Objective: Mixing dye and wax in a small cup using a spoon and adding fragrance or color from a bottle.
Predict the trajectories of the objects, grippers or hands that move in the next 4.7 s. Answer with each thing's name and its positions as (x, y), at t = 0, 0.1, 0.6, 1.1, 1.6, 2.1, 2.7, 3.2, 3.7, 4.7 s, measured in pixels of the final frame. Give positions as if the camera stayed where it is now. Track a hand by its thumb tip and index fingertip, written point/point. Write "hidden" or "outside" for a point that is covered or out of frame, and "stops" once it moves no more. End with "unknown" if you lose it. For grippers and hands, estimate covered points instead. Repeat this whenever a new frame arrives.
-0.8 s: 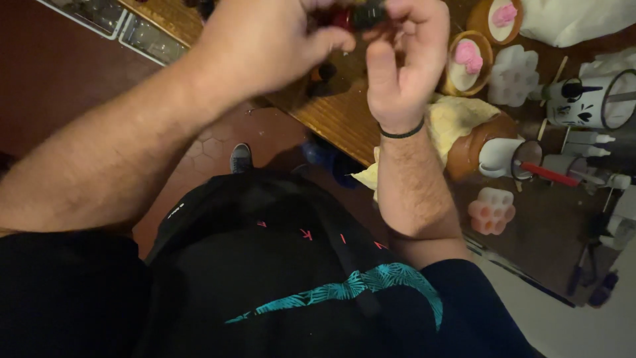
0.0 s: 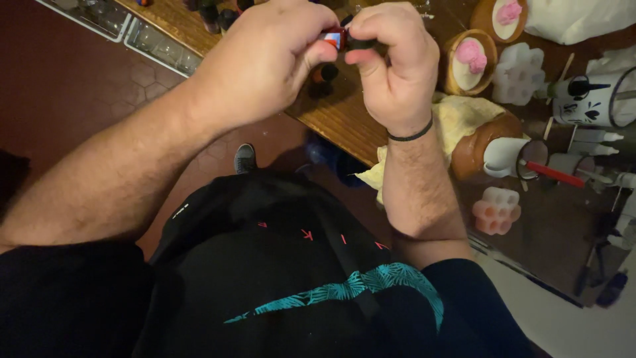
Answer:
small dark red dye bottle: (332, 40) (331, 39) (315, 98) (302, 114) (319, 119) (369, 147) (456, 167) (537, 156) (576, 152) (552, 148)
small black bottle cap: (360, 40) (360, 37) (352, 78) (342, 134) (402, 92) (421, 150) (548, 240) (554, 227) (551, 214) (551, 214)
left hand: (342, 47)/(326, 45) (333, 51)/(325, 34) (319, 108)/(334, 88) (299, 87)/(319, 106) (308, 87)/(312, 142) (373, 127)/(356, 163) (454, 167)/(463, 154) (533, 162)/(544, 145) (556, 157)/(594, 147) (538, 150)/(563, 144)
right hand: (353, 49)/(358, 28) (361, 63)/(359, 24) (366, 49)/(354, 106) (309, 168)/(340, 100) (392, 105)/(414, 74) (408, 154)/(437, 146) (539, 242)/(560, 241) (551, 219)/(551, 208) (549, 219)/(563, 208) (552, 221)/(571, 208)

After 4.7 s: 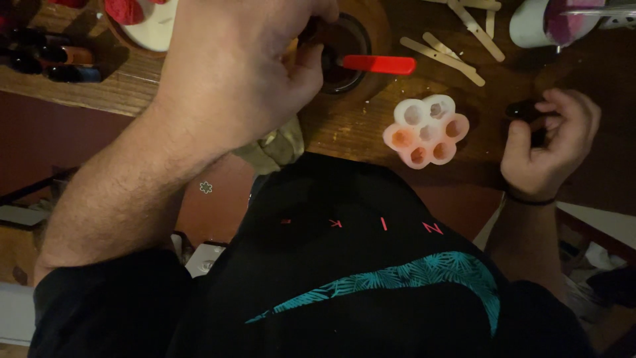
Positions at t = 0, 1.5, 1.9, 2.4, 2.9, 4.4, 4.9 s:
red-handled spoon: (370, 64) (372, 67) (375, 65) (364, 55) (354, 67) (353, 56) (380, 58)
small dark red dye bottle: (314, 32) (304, 17) outside (293, 2) outside outside (295, 7)
left hand: (303, 44)/(318, 18) (306, 22)/outside (304, 5)/outside (292, 12)/outside (284, 7)/outside (299, 12)/outside (298, 15)/outside
right hand: (524, 124)/(550, 94) (388, 71)/(404, 65) (397, 60)/(383, 55) (376, 52)/(367, 46) (369, 52)/(358, 52) (369, 38)/(360, 45) (406, 40)/(397, 47)

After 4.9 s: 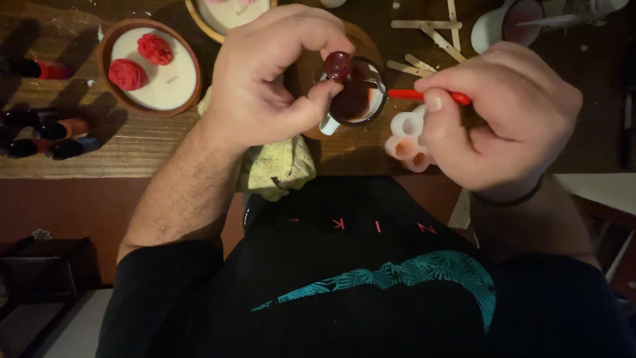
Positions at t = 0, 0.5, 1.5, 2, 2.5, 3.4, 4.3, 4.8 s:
red-handled spoon: (405, 94) (404, 95) (403, 93) (404, 94) (405, 94) (371, 91) (381, 89) (366, 103)
small dark red dye bottle: (338, 68) (339, 71) (337, 71) (336, 70) (336, 70) (315, 55) (308, 20) (312, 22)
left hand: (342, 74)/(339, 60) (344, 79)/(343, 63) (342, 78)/(339, 63) (342, 76)/(339, 63) (343, 77)/(339, 64) (313, 64)/(305, 48) (303, 32)/(279, 1) (309, 34)/(290, 21)
right hand: (435, 81)/(424, 86) (431, 85)/(425, 87) (431, 85)/(421, 86) (431, 83)/(423, 86) (433, 87)/(421, 88) (392, 83)/(383, 84) (402, 82)/(391, 80) (390, 85)/(380, 87)

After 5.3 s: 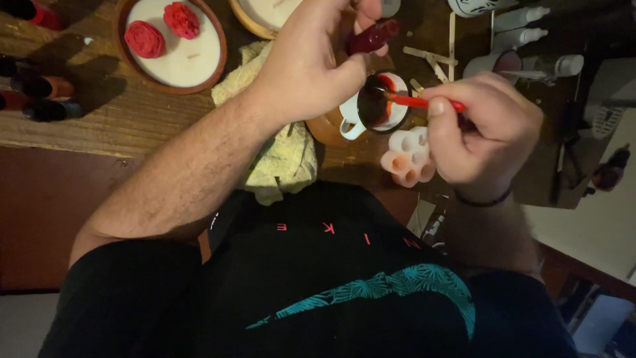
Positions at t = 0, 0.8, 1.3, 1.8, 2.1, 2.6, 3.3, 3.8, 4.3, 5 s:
red-handled spoon: (409, 101) (404, 118) (407, 99) (407, 113) (404, 117) (407, 99) (398, 112) (411, 97) (407, 114) (415, 105)
left hand: (357, 57)/(376, 25) (355, 50)/(374, 19) (368, 48)/(372, 26) (364, 50)/(374, 18) (362, 51)/(374, 19) (361, 54)/(373, 20) (361, 53)/(374, 22) (364, 52)/(374, 26) (358, 54)/(373, 20) (365, 52)/(375, 20)
right hand: (439, 100)/(423, 99) (432, 105)/(416, 108) (433, 97)/(414, 97) (431, 103)/(418, 104) (429, 105)/(414, 109) (430, 98)/(415, 97) (424, 102)/(409, 103) (435, 94)/(419, 97) (426, 102)/(413, 104) (430, 96)/(419, 100)

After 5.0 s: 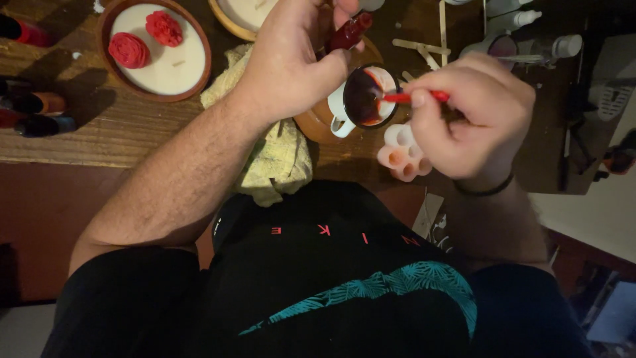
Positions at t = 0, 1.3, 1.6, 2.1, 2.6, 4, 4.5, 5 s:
red-handled spoon: (400, 98) (395, 92) (398, 93) (391, 109) (390, 93) (400, 96) stops
small dark red dye bottle: (348, 34) (347, 33) (348, 32) (347, 32) (349, 32) (394, 210) (375, 202) (370, 204)
small black bottle cap: hidden hidden hidden hidden hidden (432, 207) (418, 213) (414, 220)
left hand: (349, 48)/(354, 15) (348, 49)/(352, 16) (342, 52)/(353, 16) (348, 48)/(356, 17) (349, 48)/(356, 15) (391, 217)/(390, 201) (377, 210)/(378, 188) (377, 213)/(377, 190)
right hand: (415, 89)/(405, 93) (414, 87)/(403, 90) (416, 86)/(404, 91) (412, 94)/(396, 100) (414, 87)/(404, 88) (437, 209)/(435, 201) (427, 213)/(416, 217) (418, 236)/(405, 201)

